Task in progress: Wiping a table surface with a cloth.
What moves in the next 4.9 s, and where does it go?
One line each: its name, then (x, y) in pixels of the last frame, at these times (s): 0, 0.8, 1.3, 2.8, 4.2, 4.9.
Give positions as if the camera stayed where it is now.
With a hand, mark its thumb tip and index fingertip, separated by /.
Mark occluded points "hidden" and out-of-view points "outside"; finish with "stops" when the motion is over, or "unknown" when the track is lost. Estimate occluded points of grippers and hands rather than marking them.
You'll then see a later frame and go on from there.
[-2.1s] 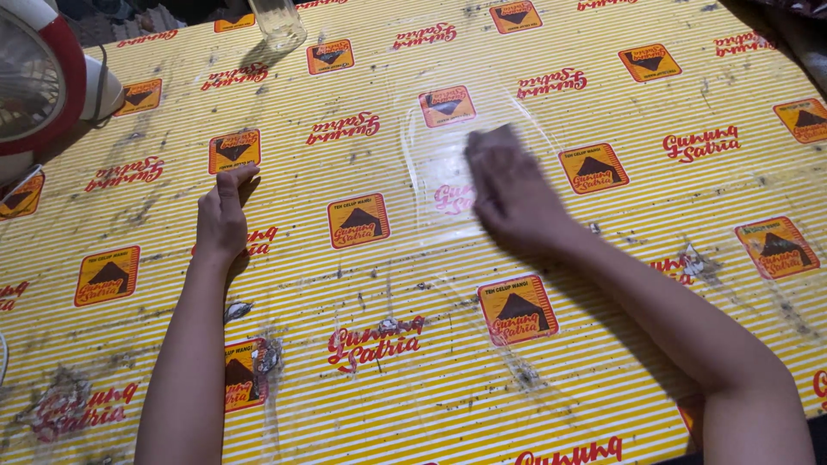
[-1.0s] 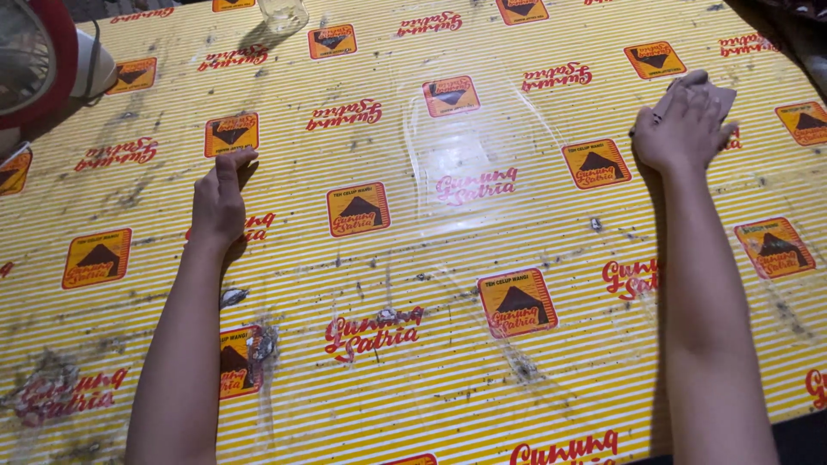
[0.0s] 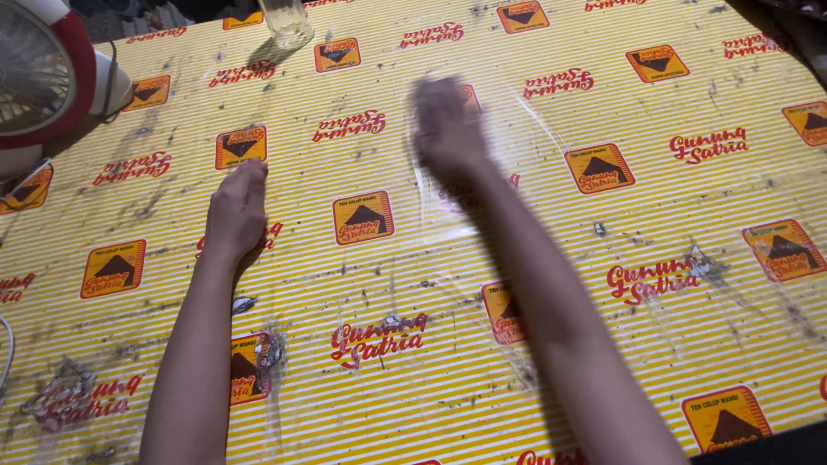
grey wiping cloth: (438, 97) (394, 301) (547, 118) (733, 107) (761, 104) (588, 87)
left hand: (261, 174)/(264, 165) (272, 186)/(262, 163) (276, 187)/(265, 164) (283, 190)/(273, 166) (278, 183)/(242, 146) (280, 185)/(244, 148)
right hand: (421, 125)/(424, 82) (444, 363)/(397, 321) (529, 172)/(532, 125) (678, 123)/(719, 84) (701, 103)/(747, 82) (553, 116)/(573, 68)

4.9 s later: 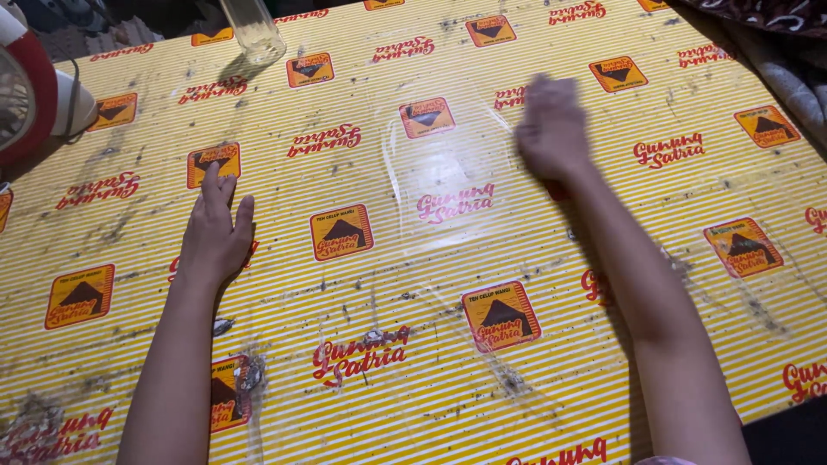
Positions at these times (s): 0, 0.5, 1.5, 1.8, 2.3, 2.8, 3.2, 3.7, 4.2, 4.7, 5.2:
grey wiping cloth: (553, 97) (325, 289) (374, 212) (322, 326) (551, 93) (329, 301) (367, 226) (550, 106) (348, 370) (599, 92) (329, 117)
right hand: (522, 125)/(538, 79) (372, 336)/(324, 296) (397, 272)/(364, 226) (373, 374)/(327, 336) (511, 125)/(528, 87) (377, 356)/(336, 321) (396, 281)/(367, 251) (512, 147)/(526, 100) (414, 411)/(357, 388) (554, 116)/(580, 81) (318, 142)/(309, 109)

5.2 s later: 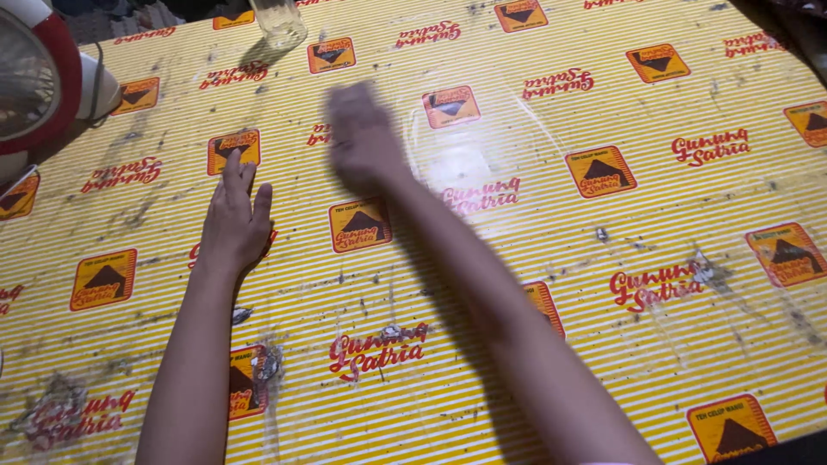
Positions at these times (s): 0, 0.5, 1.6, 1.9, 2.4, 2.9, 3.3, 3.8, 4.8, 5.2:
grey wiping cloth: (353, 105) (429, 77) (318, 326) (437, 127) (601, 82) (325, 392) (502, 98) (435, 159) (518, 113) (333, 377)
left hand: (269, 186)/(234, 150) (267, 186)/(233, 149) (272, 185)/(235, 151) (270, 183)/(235, 149) (271, 188)/(235, 152) (271, 184)/(236, 151) (271, 189)/(236, 152) (282, 200)/(238, 152) (282, 197)/(241, 156) (291, 202)/(238, 153)
right hand: (342, 131)/(333, 96) (411, 114)/(416, 65) (368, 361)/(325, 335) (445, 165)/(425, 131) (571, 104)/(578, 71) (384, 433)/(338, 412) (491, 135)/(485, 103) (443, 212)/(426, 177) (493, 153)/(498, 111) (393, 413)/(343, 391)

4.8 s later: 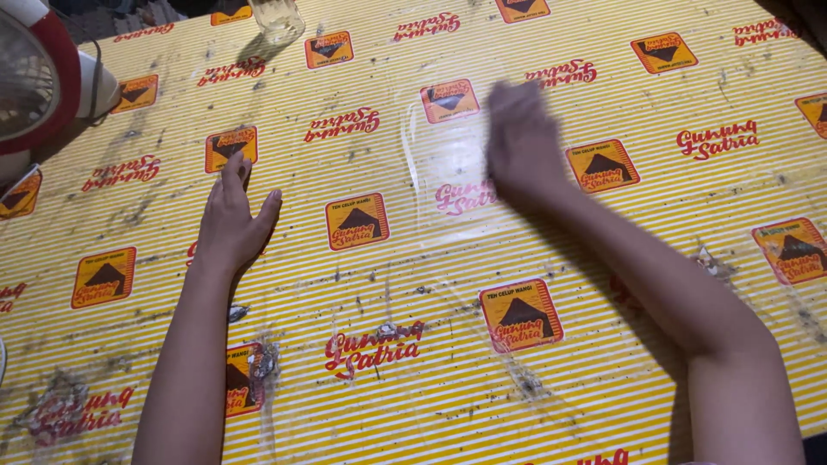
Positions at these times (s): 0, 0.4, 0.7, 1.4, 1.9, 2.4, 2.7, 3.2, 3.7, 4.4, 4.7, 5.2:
grey wiping cloth: (517, 105) (326, 374) (449, 119) (332, 301) (548, 77) (350, 267) (351, 270) (558, 81) (284, 317) (583, 69) (282, 136) (426, 73)
left hand: (278, 193)/(236, 152) (287, 198)/(233, 150) (288, 199)/(234, 150) (287, 199)/(267, 167) (289, 200)/(268, 171) (288, 200)/(268, 170) (288, 199)/(269, 169) (290, 199)/(269, 167) (290, 198)/(270, 165) (287, 193)/(263, 160) (204, 171)/(159, 148) (148, 175)/(148, 172)
right hand: (491, 146)/(496, 102) (387, 411)/(336, 389) (452, 169)/(446, 132) (378, 348)/(343, 310) (517, 116)/(529, 80) (398, 328)/(364, 293) (409, 317)/(366, 278) (524, 124)/(539, 80) (348, 364)/(298, 337) (551, 91)/(573, 42) (274, 170)/(266, 140) (402, 102)/(415, 60)

